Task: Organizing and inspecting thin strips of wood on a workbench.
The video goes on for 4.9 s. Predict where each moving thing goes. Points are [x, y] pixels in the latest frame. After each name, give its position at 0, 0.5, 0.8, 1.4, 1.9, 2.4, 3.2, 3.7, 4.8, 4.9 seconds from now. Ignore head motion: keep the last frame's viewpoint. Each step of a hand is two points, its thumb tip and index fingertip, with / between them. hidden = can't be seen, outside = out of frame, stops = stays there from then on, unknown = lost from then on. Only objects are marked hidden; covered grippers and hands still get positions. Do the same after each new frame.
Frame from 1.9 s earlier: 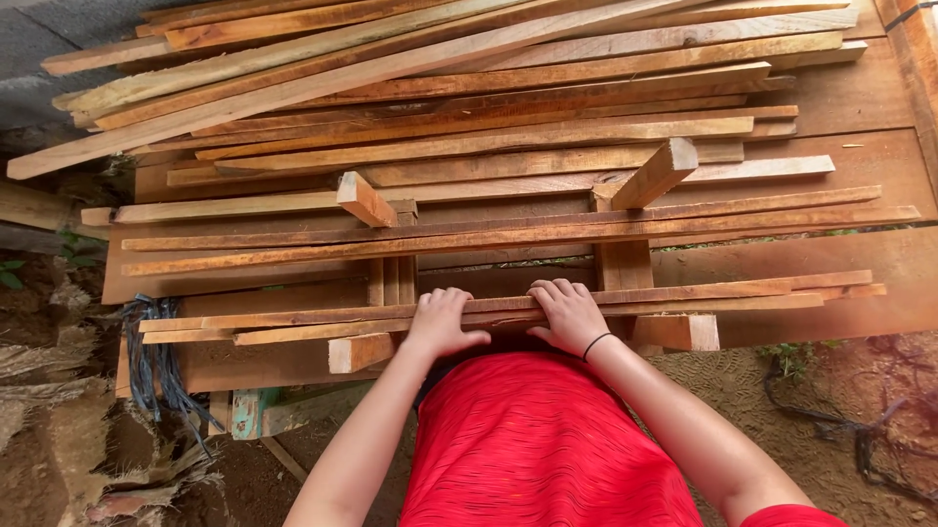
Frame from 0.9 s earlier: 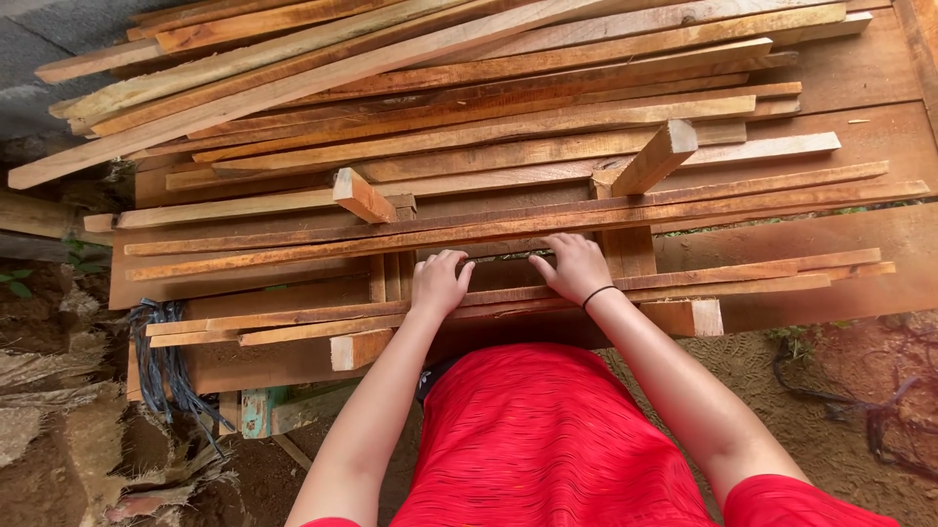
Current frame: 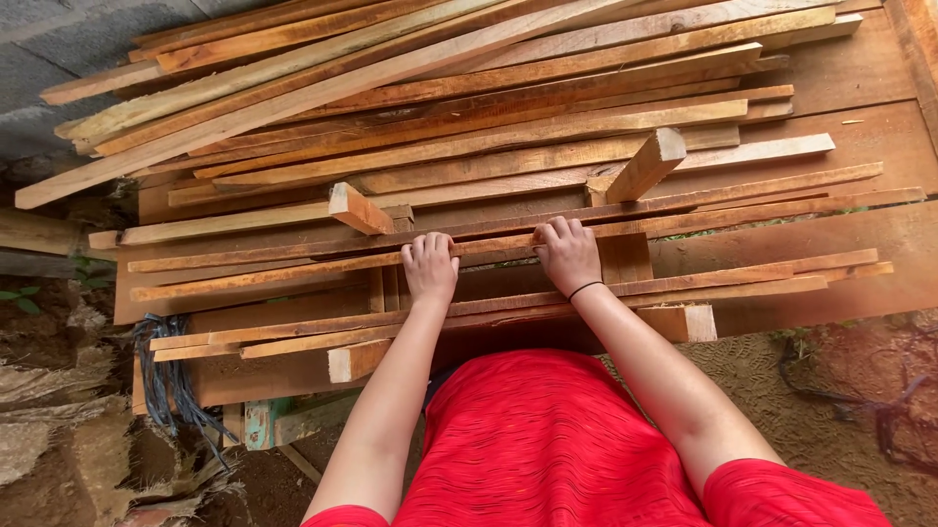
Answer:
long orange wood strip: [528, 240] [523, 260] [526, 268] [521, 262] [525, 291] [524, 283] [511, 278] stops
left hand: [456, 260]/[448, 247] [464, 277]/[456, 264] [467, 271]/[453, 265] [458, 268]/[451, 264] [461, 288]/[454, 300] [462, 283]/[457, 288] [456, 279]/[450, 284] [460, 278]/[449, 293] [457, 286]/[454, 277] [456, 288]/[451, 266]
right hand: [541, 246]/[539, 235] [537, 266]/[540, 252] [533, 261]/[545, 255] [531, 259]/[544, 251] [525, 280]/[548, 293] [525, 271]/[546, 280] [529, 268]/[546, 270] [537, 264]/[558, 273] [539, 272]/[544, 254] [539, 274]/[542, 245]

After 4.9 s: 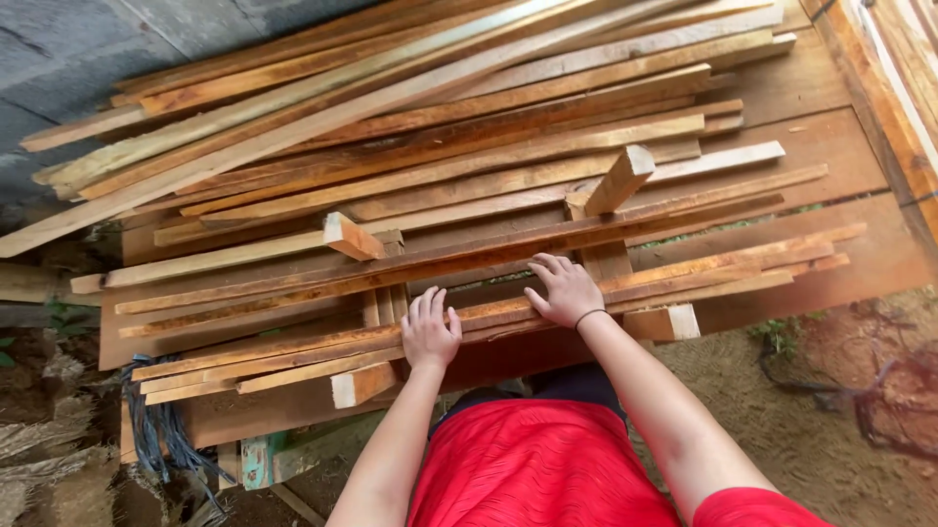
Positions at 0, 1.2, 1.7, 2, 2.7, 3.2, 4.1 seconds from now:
orange-brown wood slat: [460, 263] [460, 275] [463, 277] [465, 280] [464, 288] [463, 287] [463, 301]
left hand: [451, 313]/[444, 292] [459, 299]/[437, 275] [437, 287]/[428, 274] [444, 284]/[433, 279] [447, 292]/[434, 284] [452, 293]/[439, 286] [442, 300]/[438, 299]
right hand: [530, 293]/[530, 264] [527, 283]/[534, 252] [534, 266]/[541, 251] [519, 269]/[537, 256] [526, 275]/[539, 259] [526, 274]/[540, 266] [535, 279]/[547, 274]

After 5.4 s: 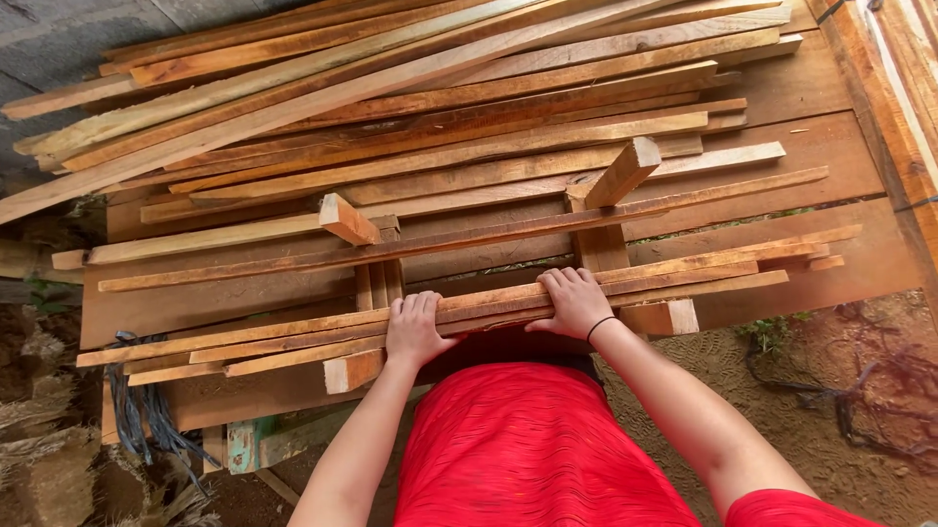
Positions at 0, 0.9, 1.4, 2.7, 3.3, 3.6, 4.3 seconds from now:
orange-brown wood slat: [447, 305] [461, 284] stops
long dark brown wood strip: [469, 236] [477, 232] [487, 252] [508, 277] [503, 274] [493, 274] [492, 278]
left hand: [459, 338]/[437, 298] [448, 264]/[434, 243] [444, 266]/[445, 252] [444, 276]/[441, 289] [447, 268]/[440, 277] [443, 269]/[437, 282] [450, 277]/[444, 287]
right hand: [535, 328]/[540, 280] [507, 228]/[514, 209] [538, 252]/[538, 233] [526, 262]/[532, 272] [524, 258]/[538, 260] [528, 260]/[541, 266] [527, 266]/[535, 271]

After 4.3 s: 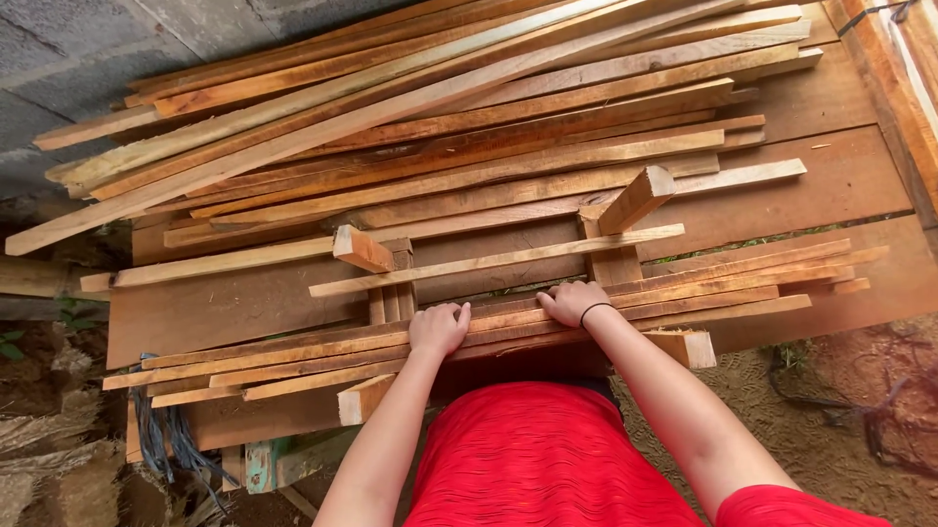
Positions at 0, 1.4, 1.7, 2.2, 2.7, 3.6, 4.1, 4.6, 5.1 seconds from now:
short pale wood strip: [500, 259] [502, 275] [502, 278] [500, 283] [504, 288] [508, 295] stops
left hand: [464, 307]/[458, 316] [460, 284]/[452, 281] [457, 281]/[449, 281] [450, 290]/[448, 289] [453, 303]/[450, 290] [466, 310]/[453, 299] stops
right hand: [542, 295]/[550, 299] [535, 259]/[547, 267] [536, 263]/[546, 266] [538, 278]/[551, 263] [540, 283]/[556, 271] [557, 343]/[553, 279] stops

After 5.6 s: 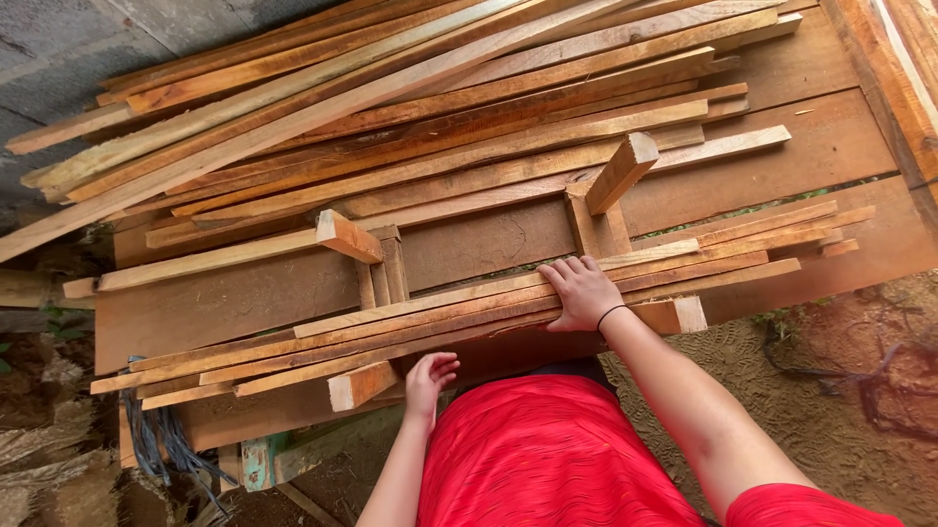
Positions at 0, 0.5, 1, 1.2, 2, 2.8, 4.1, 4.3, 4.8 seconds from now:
orange-brown wood slat: [467, 307] [467, 307] [467, 307] [467, 307] [457, 309] [446, 254] [477, 255] stops
short pale wood strip: [498, 287] [498, 287] [498, 287] [498, 287] [495, 285] [488, 229] [497, 231] stops
thin tapered wood strip: [520, 321] [520, 321] [520, 321] [520, 321] [514, 317] [509, 258] [528, 264] [529, 268] [543, 320]
long reddish-tan wood slat: [503, 324] [503, 324] [503, 324] [503, 324] [497, 319] [494, 261] [510, 269] stops
medium brown wood strip: [488, 316] [488, 316] [488, 316] [488, 316] [483, 315] [479, 260] [491, 260] stops
left hand: [430, 359]/[449, 356] [433, 363]/[436, 344] [421, 364]/[435, 345] [423, 361]/[437, 344] [428, 339]/[443, 323] [425, 279]/[441, 267] [438, 309]/[439, 280] [443, 306]/[436, 280] [443, 344]/[437, 324]
right hand: [550, 330]/[543, 267] [547, 330]/[540, 266] [552, 332]/[538, 270] [553, 333]/[539, 270] [562, 324]/[537, 265] [550, 265]/[529, 207] [541, 274]/[544, 249] [542, 270]/[544, 250] [562, 311]/[567, 291]

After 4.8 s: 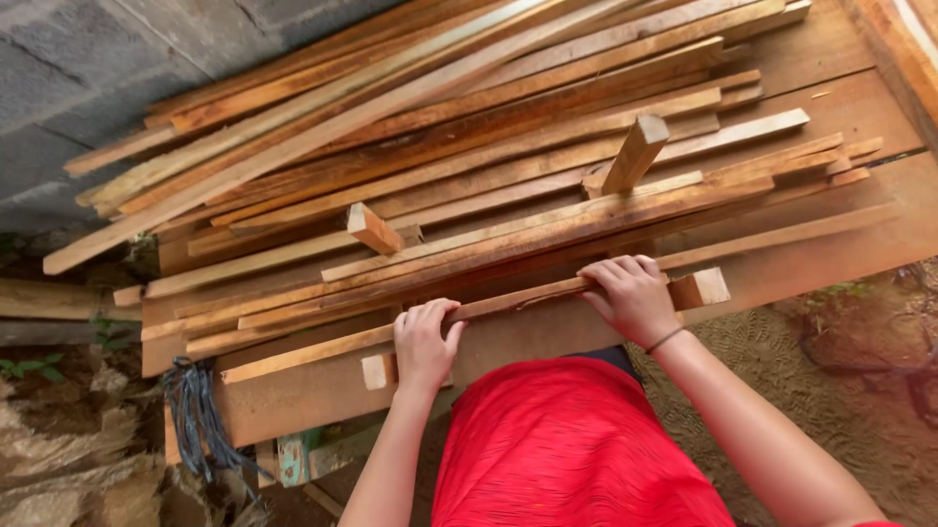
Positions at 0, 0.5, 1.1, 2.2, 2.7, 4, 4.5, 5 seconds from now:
thin tapered wood strip: [557, 288] [572, 304] [548, 309] [537, 311] stops
left hand: [464, 326]/[459, 306] [481, 341]/[464, 325] [481, 296]/[472, 310] [472, 326]/[472, 329] [494, 311]/[485, 322] [481, 299]/[473, 283] [473, 287]/[466, 277] [482, 298]/[463, 282]
right hand: [581, 292]/[585, 271] [579, 323]/[578, 292] [553, 273]/[566, 275] [578, 319]/[580, 295] [553, 296]/[570, 303] [548, 281]/[563, 256] [561, 270]/[568, 255] [555, 259]/[565, 254]

